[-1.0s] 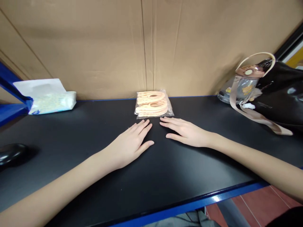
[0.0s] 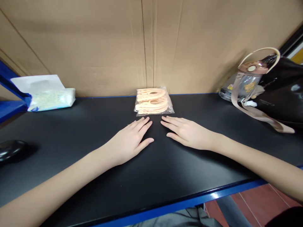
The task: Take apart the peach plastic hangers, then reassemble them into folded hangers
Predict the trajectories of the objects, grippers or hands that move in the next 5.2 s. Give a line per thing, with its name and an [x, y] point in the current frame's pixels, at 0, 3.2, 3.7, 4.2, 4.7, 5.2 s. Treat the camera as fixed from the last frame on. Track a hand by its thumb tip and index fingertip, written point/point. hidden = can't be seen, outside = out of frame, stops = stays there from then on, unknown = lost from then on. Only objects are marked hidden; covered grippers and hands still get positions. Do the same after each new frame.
bunch of folded peach hangers: [151, 101] [151, 101] [151, 101] [151, 101] [151, 99] [153, 95]

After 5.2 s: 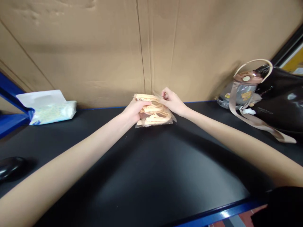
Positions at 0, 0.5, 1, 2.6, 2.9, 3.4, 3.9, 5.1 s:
clear plastic bag: [155, 108] [156, 137] [158, 147] [153, 157] [194, 162] [210, 133] [209, 107] [210, 112]
clear plastic bag: hidden [151, 111] [151, 111] [151, 111] [151, 111] [151, 111] [151, 111] [142, 113]
bunch of folded peach hangers: [151, 107] [145, 138] [151, 147] [161, 171] stops
bunch of folded peach hangers: hidden [153, 115] [153, 115] [153, 115] [153, 115] [153, 115] [153, 115] [141, 113]
left hand: [152, 98]/[153, 97] [141, 129]/[140, 118] [146, 133]/[148, 126] [98, 100]/[109, 102] [168, 112]/[174, 115] [187, 163]/[184, 169] [145, 121]/[146, 114] unknown
right hand: [162, 100]/[164, 96] [180, 114]/[178, 117] [166, 137]/[159, 127] [183, 121]/[187, 125] [182, 124]/[171, 108] [196, 105]/[193, 100] [195, 97]/[191, 96] [190, 106]/[197, 102]

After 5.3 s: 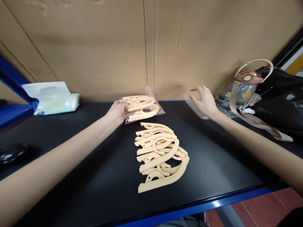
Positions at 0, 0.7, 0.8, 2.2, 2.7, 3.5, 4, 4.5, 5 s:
clear plastic bag: [143, 107] [140, 120] [140, 121] [146, 129] [110, 95] [182, 134] [217, 106] [213, 105] [207, 112]
bunch of folded peach hangers: [141, 107] [142, 118] [141, 118] [160, 126] [161, 131] [158, 129] stops
left hand: [129, 95]/[130, 97] [127, 109]/[125, 106] [129, 111]/[128, 108] [123, 113]/[128, 107] [82, 91]/[86, 87] [154, 133]/[155, 143] [156, 140]/[162, 150] [143, 121]/[149, 129] [139, 115]/[144, 121]
right hand: [189, 96]/[189, 93] [155, 122]/[160, 114] [157, 125]/[159, 117] [168, 119]/[164, 113] [167, 122]/[162, 122] [161, 97]/[165, 101] [196, 75]/[199, 83] [192, 92]/[191, 95] [196, 98]/[195, 98]

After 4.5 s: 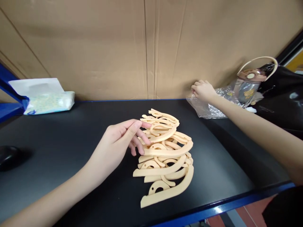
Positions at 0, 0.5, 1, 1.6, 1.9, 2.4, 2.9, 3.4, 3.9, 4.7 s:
clear plastic bag: [215, 104] [209, 111] [207, 108] [213, 107] [210, 101] stops
peach folding hanger: hidden hidden hidden [165, 118] [165, 118] [170, 106] [180, 70] [179, 82] [192, 68] [149, 61]
small peach hanger clip: hidden hidden hidden hidden hidden hidden hidden [157, 79] [132, 95] [128, 91]
left hand: [145, 121]/[151, 130] [140, 115]/[146, 121] [141, 116]/[145, 121] [144, 124]/[146, 118] [149, 129]/[149, 119] [142, 113]/[146, 115] [162, 74]/[165, 78] [161, 84]/[155, 91] [134, 95]/[133, 100] [144, 83]/[148, 91]
right hand: [194, 91]/[193, 93] [199, 97]/[197, 96] [202, 107]/[198, 108] [191, 107]/[188, 103] [184, 103]/[182, 103] [170, 100]/[173, 103] [171, 70]/[174, 78] [168, 83]/[164, 85] [173, 69]/[174, 77] [178, 61]/[182, 56]

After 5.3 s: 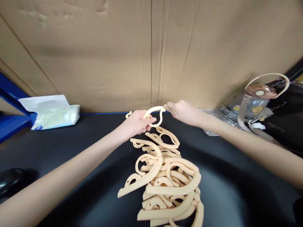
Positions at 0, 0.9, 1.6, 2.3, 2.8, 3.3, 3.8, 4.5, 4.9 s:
peach folding hanger: [159, 112] [168, 107] [174, 113] [193, 113] [169, 105] [167, 112] [185, 109] [185, 117] [184, 117]
peach hanger hook: hidden hidden [165, 109] [156, 117] stops
small peach hanger clip: hidden hidden hidden hidden hidden [161, 119] [131, 111] [135, 116] [136, 116]
left hand: [156, 121]/[152, 124] [160, 107]/[168, 112] [164, 103]/[165, 110] [160, 108]/[157, 107] [165, 109]/[167, 115] [167, 111]/[168, 116] [138, 108]/[135, 107] [136, 120]/[134, 115] [137, 121]/[136, 116]
right hand: [175, 108]/[171, 112] [167, 98]/[168, 109] [176, 104]/[171, 105] [189, 86]/[186, 90] [183, 102]/[183, 98] [175, 114]/[169, 115] [182, 105]/[183, 109] [182, 117]/[183, 113] [183, 114]/[182, 112]

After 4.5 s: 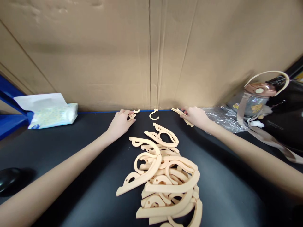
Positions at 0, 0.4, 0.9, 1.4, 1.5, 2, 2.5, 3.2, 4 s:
peach folding hanger: [164, 136] [164, 136] [165, 135] [167, 133] [169, 129] [188, 110] [197, 125] [203, 106] [154, 112]
small peach hanger clip: hidden hidden hidden hidden hidden [176, 108] [175, 121] [123, 119] hidden
left hand: [135, 119]/[133, 114] [136, 120]/[135, 114] [153, 131]/[153, 131] [160, 125]/[158, 122] [163, 121]/[160, 120] [166, 99]/[168, 101] [171, 106]/[171, 114] [131, 110]/[129, 109] [160, 112]/[159, 113]
right hand: [181, 115]/[182, 112] [182, 112]/[181, 110] [167, 130]/[169, 131] [169, 129]/[170, 128] [170, 125]/[171, 124] [183, 96]/[179, 94] [184, 105]/[175, 104] [206, 67]/[203, 67] [168, 112]/[167, 107]

